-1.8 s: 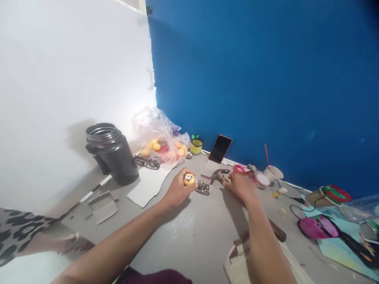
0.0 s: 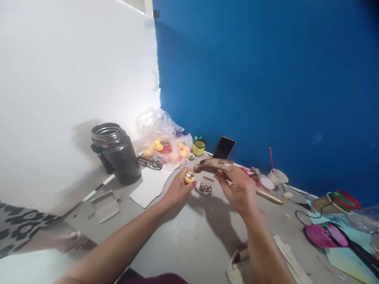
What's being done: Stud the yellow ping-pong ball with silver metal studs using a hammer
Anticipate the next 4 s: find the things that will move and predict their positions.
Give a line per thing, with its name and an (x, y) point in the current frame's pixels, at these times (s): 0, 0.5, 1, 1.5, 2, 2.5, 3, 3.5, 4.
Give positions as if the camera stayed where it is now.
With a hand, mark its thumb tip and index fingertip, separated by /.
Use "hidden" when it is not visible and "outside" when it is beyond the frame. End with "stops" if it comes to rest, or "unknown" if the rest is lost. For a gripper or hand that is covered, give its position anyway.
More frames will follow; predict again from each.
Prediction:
yellow ping-pong ball with silver studs: (189, 177) (191, 177) (189, 175) (188, 175) (188, 176) (193, 173) (196, 177) (194, 180) (194, 184)
claw hammer with wooden handle: (233, 174) (256, 206) (247, 202) (250, 207) stops
left hand: (196, 182)/(194, 178) (196, 181)/(197, 175) (195, 175)/(195, 172) (182, 163)/(194, 172) (182, 163)/(194, 173) (195, 175)/(198, 167) (197, 178)/(197, 172) (201, 185)/(199, 175) (199, 188)/(202, 180)
right hand: (218, 175)/(216, 173) (226, 183)/(224, 183) (224, 180)/(223, 179) (203, 191)/(201, 191) (205, 188)/(203, 191) (206, 186)/(204, 187) (205, 180)/(205, 182) (203, 182)/(204, 183) (199, 184)/(201, 185)

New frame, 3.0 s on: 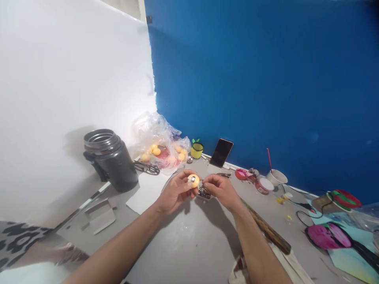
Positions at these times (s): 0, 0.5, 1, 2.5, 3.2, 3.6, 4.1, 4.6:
claw hammer with wooden handle: (250, 211) (250, 211) (250, 211) (250, 211) (236, 176) (234, 180) (235, 189) (266, 208)
left hand: (195, 182)/(195, 176) (199, 189)/(197, 179) (198, 192)/(201, 184) (197, 191)/(198, 183) (198, 184)/(195, 179) (196, 183)/(193, 181) (197, 187)/(195, 184) (199, 188)/(198, 176)
right hand: (203, 184)/(204, 186) (202, 186)/(202, 187) (197, 188)/(199, 189) (206, 184)/(208, 188) (232, 179)/(231, 176) (219, 177)/(219, 173) (215, 183)/(213, 177) (235, 190)/(235, 188)

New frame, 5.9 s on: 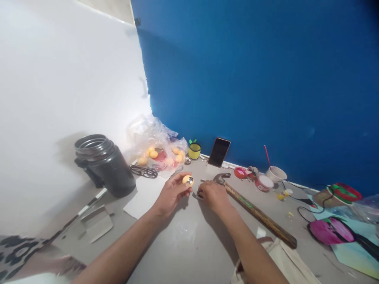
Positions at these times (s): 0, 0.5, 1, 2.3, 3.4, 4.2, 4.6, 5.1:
left hand: (192, 184)/(192, 175) (193, 184)/(193, 177) (192, 183)/(192, 175) (197, 188)/(195, 176) (198, 191)/(195, 177) stops
right hand: (203, 191)/(201, 194) (202, 190)/(202, 192) (201, 190)/(202, 191) (201, 184)/(202, 185) (198, 185)/(200, 186) (197, 185)/(200, 187) (197, 185)/(199, 187) (194, 187)/(197, 189)

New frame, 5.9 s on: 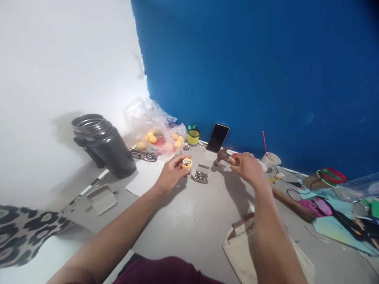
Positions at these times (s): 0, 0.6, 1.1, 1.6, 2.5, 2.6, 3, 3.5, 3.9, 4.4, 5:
yellow ping-pong ball with silver studs: (187, 163) (186, 163) (185, 168) (189, 164) (191, 156) (190, 158) (189, 159) (186, 158) (185, 164) (190, 162) (188, 169)
claw hammer with wooden handle: (261, 181) (232, 164) (234, 175) (235, 166) (246, 190) stops
left hand: (193, 169)/(191, 159) (192, 169)/(191, 159) (193, 172)/(192, 162) (194, 172)/(193, 159) (195, 162)/(195, 151) (195, 163)/(195, 152) (192, 164)/(192, 153) (193, 164)/(190, 156) (195, 165)/(193, 168) (199, 166)/(197, 160) (194, 174)/(193, 171)
right hand: (234, 166)/(235, 166) (217, 161)/(214, 158) (211, 164)/(208, 164) (223, 162)/(223, 161) (205, 171)/(204, 174) (203, 173)/(203, 176) (202, 175)/(202, 178) (196, 168)/(197, 167) (195, 168)/(193, 167) (201, 155)/(203, 162) (193, 170)/(194, 173)

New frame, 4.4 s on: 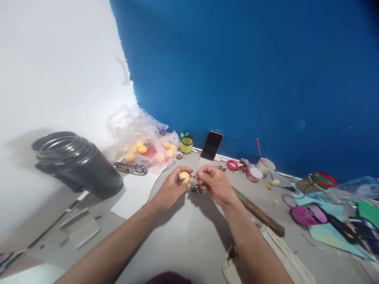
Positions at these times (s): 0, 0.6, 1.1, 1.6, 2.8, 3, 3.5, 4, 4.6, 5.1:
yellow ping-pong ball with silver studs: (184, 177) (183, 184) (183, 185) (182, 186) (182, 184) (182, 185) (182, 185) (181, 179) (182, 182) (182, 178)
claw hammer with wooden handle: (245, 200) (245, 200) (245, 200) (245, 200) (245, 200) (245, 200) (245, 200) (243, 195) (225, 182) (228, 179)
left hand: (194, 181)/(192, 173) (189, 188)/(188, 185) (189, 190)/(188, 187) (188, 189)/(187, 186) (190, 188)/(187, 186) (190, 189)/(187, 187) (191, 191)/(188, 184) (187, 188)/(186, 177) (190, 187)/(190, 179) (189, 185)/(190, 178)
right hand: (196, 171)/(198, 177) (188, 187)/(189, 188) (188, 188)/(189, 189) (187, 188)/(189, 189) (186, 187)/(188, 189) (185, 188)/(188, 189) (190, 183)/(192, 186) (223, 185)/(226, 183) (211, 178)/(208, 172) (212, 175)/(213, 180)

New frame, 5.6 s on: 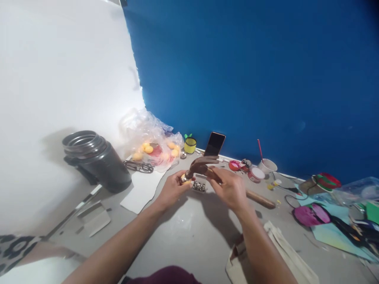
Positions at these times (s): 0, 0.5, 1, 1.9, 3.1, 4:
claw hammer with wooden handle: (229, 180) (248, 197) (241, 195) stops
right hand: (212, 176)/(210, 171) (225, 177)/(224, 174) (217, 175)/(216, 174) (202, 188)/(199, 190) (195, 182)/(196, 182) (195, 183)/(196, 183)

